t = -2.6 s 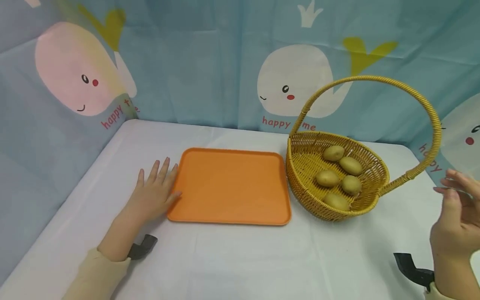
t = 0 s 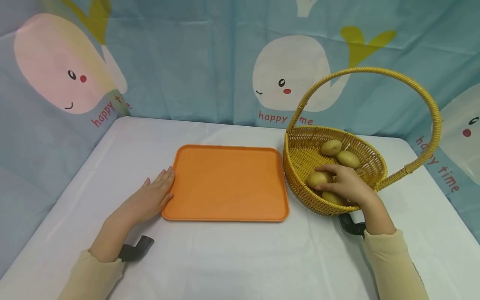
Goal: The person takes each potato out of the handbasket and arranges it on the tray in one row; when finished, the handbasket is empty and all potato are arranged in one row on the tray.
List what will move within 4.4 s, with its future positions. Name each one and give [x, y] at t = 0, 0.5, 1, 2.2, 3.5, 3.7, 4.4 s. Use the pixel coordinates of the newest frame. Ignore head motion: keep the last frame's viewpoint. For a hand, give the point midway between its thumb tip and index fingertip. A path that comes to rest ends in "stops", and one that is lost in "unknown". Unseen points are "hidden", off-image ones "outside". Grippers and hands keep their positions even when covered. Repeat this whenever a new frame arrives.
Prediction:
yellow-brown potato: [318, 180] [314, 167] [289, 165] [203, 162] [193, 157] [191, 157] [188, 157]
right hand: [313, 179] [308, 168] [283, 167] [195, 160] [190, 154] [188, 154] [185, 154]

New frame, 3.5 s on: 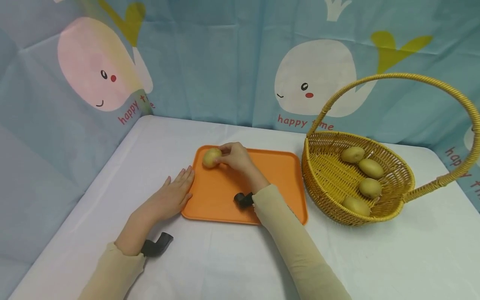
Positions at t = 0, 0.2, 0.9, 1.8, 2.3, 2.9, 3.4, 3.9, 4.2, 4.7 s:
right hand: [210, 154] [208, 154] [205, 154] [207, 157] [204, 159] [213, 159] [223, 159] [280, 175] [333, 183] [360, 190]

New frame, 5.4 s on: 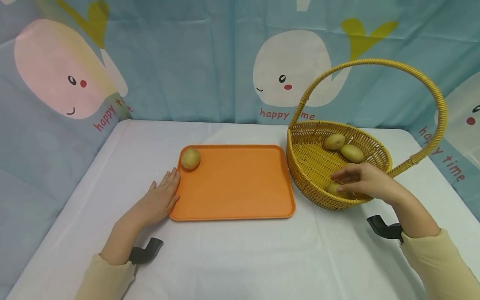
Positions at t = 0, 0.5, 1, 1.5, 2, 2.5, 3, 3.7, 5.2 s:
yellow-brown potato: [338, 191] [337, 190] [327, 183] [322, 183] [320, 182] [320, 182] [319, 177] [321, 172] [274, 163]
right hand: [331, 184] [327, 191] [318, 185] [316, 184] [317, 184] [317, 185] [314, 179] [315, 174] [269, 166]

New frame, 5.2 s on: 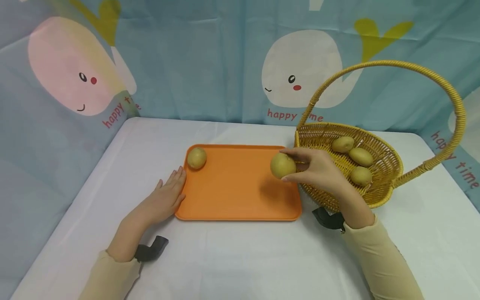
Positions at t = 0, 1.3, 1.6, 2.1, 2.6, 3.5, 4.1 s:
yellow-brown potato: [283, 165] [220, 162] [221, 161] [212, 157] stops
right hand: [277, 167] [212, 160] [217, 158] [209, 156] [210, 154] [216, 149] [250, 148]

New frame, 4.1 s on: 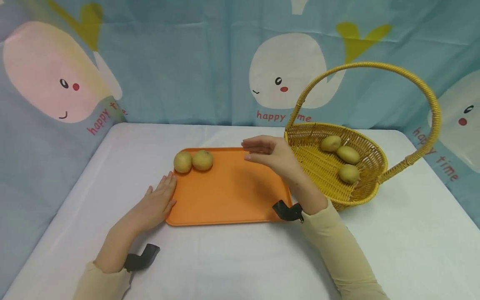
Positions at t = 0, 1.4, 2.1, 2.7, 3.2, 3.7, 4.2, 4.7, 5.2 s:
small yellow-brown potato: [349, 173] [349, 173] [346, 174] [336, 176] [329, 179] [325, 177] [316, 169] [308, 164] [287, 160]
right hand: [240, 150] [336, 158] [338, 160] [326, 171] [319, 177] [316, 176] [306, 167] [298, 162] [277, 159]

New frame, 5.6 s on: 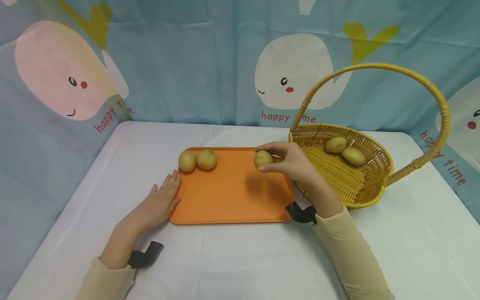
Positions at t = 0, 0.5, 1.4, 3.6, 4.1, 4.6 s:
small yellow-brown potato: [263, 160] [234, 158] [227, 161] stops
right hand: [252, 160] [223, 156] [219, 157] [227, 156] [234, 144] [278, 123]

